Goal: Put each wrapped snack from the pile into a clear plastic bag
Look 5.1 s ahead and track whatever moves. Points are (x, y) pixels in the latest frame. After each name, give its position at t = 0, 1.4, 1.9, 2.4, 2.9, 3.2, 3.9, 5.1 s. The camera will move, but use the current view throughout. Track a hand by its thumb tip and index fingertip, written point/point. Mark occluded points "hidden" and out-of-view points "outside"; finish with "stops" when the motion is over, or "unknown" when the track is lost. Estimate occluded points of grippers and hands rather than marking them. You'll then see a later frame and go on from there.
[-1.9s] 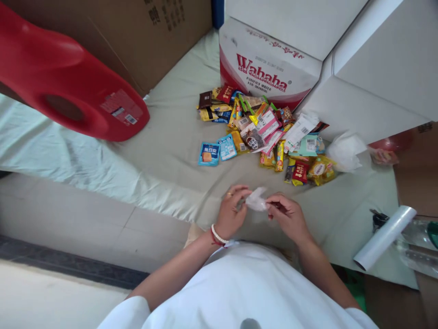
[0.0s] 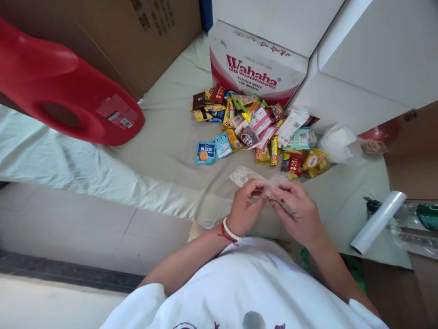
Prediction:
clear plastic wrap sheet: (257, 181) (259, 187) (266, 186) (232, 193) (230, 194) (258, 195) (251, 200) (255, 192)
right hand: (278, 199)/(270, 193) (279, 173)/(275, 178) (331, 176)/(329, 178) (246, 151)/(248, 156) (259, 191)/(256, 187) (274, 174)/(276, 175) (274, 232)/(269, 235) (233, 217)/(229, 208)

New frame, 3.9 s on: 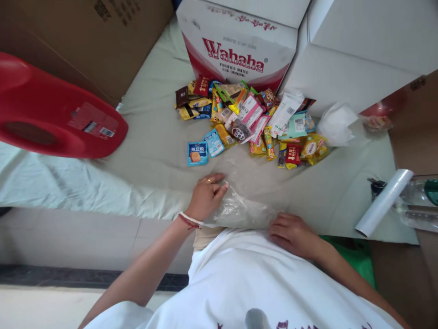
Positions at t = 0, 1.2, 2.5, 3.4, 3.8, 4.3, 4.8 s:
clear plastic wrap sheet: (248, 199) (252, 190) (235, 204) stops
white snack packets: (287, 111) (287, 111) hidden (238, 203) (255, 195) (240, 184) (234, 196)
left hand: (227, 186)/(221, 199) (250, 194)/(254, 187) (220, 212)/(226, 198) (207, 211)/(217, 182) (214, 213)/(218, 184) (208, 216)/(212, 186) (208, 216)/(206, 188)
right hand: (275, 227)/(271, 230) (234, 214)/(229, 206) unknown

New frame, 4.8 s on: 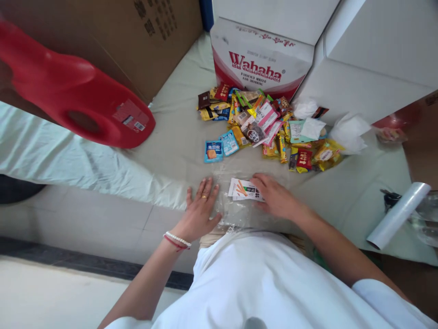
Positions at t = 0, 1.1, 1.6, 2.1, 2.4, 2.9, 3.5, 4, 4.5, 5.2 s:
clear plastic wrap sheet: (246, 201) (241, 177) (241, 184) (246, 190) (250, 191) (254, 189) (238, 185) (269, 195) (329, 188) (292, 181)
white snack packets: (247, 191) (248, 189) (248, 189) (248, 189) (248, 189) (250, 187) (237, 185) (270, 195) (332, 187) (293, 180)
left hand: (218, 212)/(219, 184) (207, 171)/(207, 164) (242, 192)/(248, 184) (195, 175)/(204, 172) (224, 186)/(223, 188) (247, 202)/(250, 184) (232, 186)/(229, 176) (263, 204)/(267, 197) (275, 211)/(282, 206) (286, 186)/(292, 182)
right hand: (257, 205)/(250, 188) (263, 167)/(262, 163) (254, 172)/(252, 172) (255, 203)/(240, 199) (253, 202)/(239, 200) (276, 190)/(276, 183) (250, 184)/(247, 185) (280, 186)/(271, 195) (331, 197)/(332, 194) (300, 184)/(299, 182)

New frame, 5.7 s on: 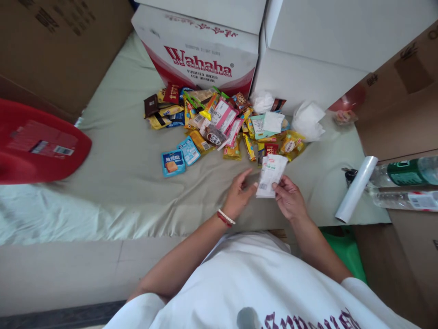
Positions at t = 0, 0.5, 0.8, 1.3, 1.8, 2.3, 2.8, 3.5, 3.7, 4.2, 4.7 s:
clear plastic wrap sheet: (271, 176) (267, 181) (282, 172) (316, 141) (343, 116) stops
white snack packets: (271, 176) (268, 180) (282, 172) (316, 141) (343, 116) stops
clear plastic wrap sheet: (273, 122) (273, 122) (273, 122) (273, 122) (273, 122) (269, 120) (261, 141) (244, 201) (245, 185) (238, 192) (246, 194)
left hand: (256, 182)/(253, 175) (257, 184)/(256, 189) (261, 191)/(265, 188) (200, 224)/(203, 219) (201, 221)/(205, 218) (199, 227)/(204, 224) (211, 217)/(216, 217) (224, 195)/(222, 193) (219, 207)/(221, 205) (232, 200)/(229, 191) (230, 183)/(234, 181)
right hand: (274, 184)/(275, 175) (271, 189)/(267, 182) (288, 179)/(290, 172) unknown

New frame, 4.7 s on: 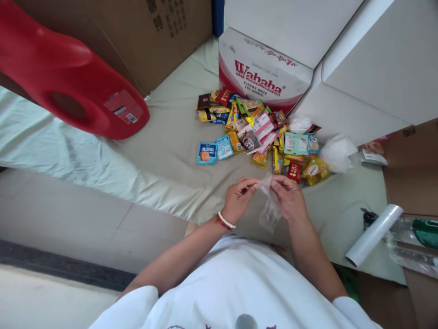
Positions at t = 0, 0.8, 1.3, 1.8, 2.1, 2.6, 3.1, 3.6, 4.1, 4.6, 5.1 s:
clear plastic wrap sheet: (269, 201) (260, 199) (259, 199) (266, 185) (264, 189) (271, 197) (255, 194) (232, 204) (239, 196) (257, 193) (261, 193)
left hand: (259, 185)/(261, 185) (242, 174)/(243, 181) (243, 177)/(245, 177) (241, 161)/(242, 170) (267, 179)/(258, 181) (247, 174)/(238, 172) (235, 185)/(225, 185) (221, 186)/(208, 188) (186, 190)/(176, 188) (242, 202)/(243, 191) (240, 226)/(245, 190)
right hand: (275, 181)/(273, 179) (254, 182)/(256, 174) (254, 182)/(256, 182) (275, 166)/(275, 170) (270, 180)/(266, 178) (316, 182)/(309, 181) (282, 189)/(278, 189) (235, 201)/(235, 207) (260, 173)/(267, 179) (268, 157)/(268, 155) (290, 164)/(294, 167)

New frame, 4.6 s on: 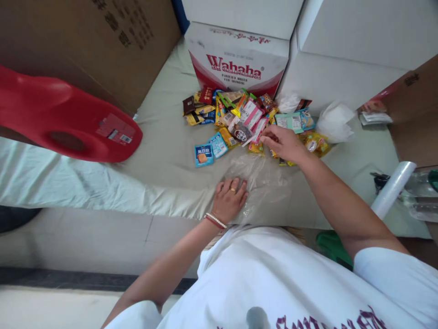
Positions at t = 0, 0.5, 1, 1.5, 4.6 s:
clear plastic wrap sheet: (259, 181) (267, 177) (255, 186) (234, 190) (234, 190)
pink and white snack packets: (252, 116) (252, 116) (252, 116) (252, 116) (240, 155)
left hand: (246, 193)/(246, 182) (250, 215)/(247, 181) (244, 188)/(242, 172) (238, 202)/(239, 173) (235, 208)/(238, 173)
right hand: (261, 144)/(261, 142) (285, 145)/(290, 147) (272, 223)/(264, 210) (265, 125)/(269, 130) (239, 152)/(246, 151)

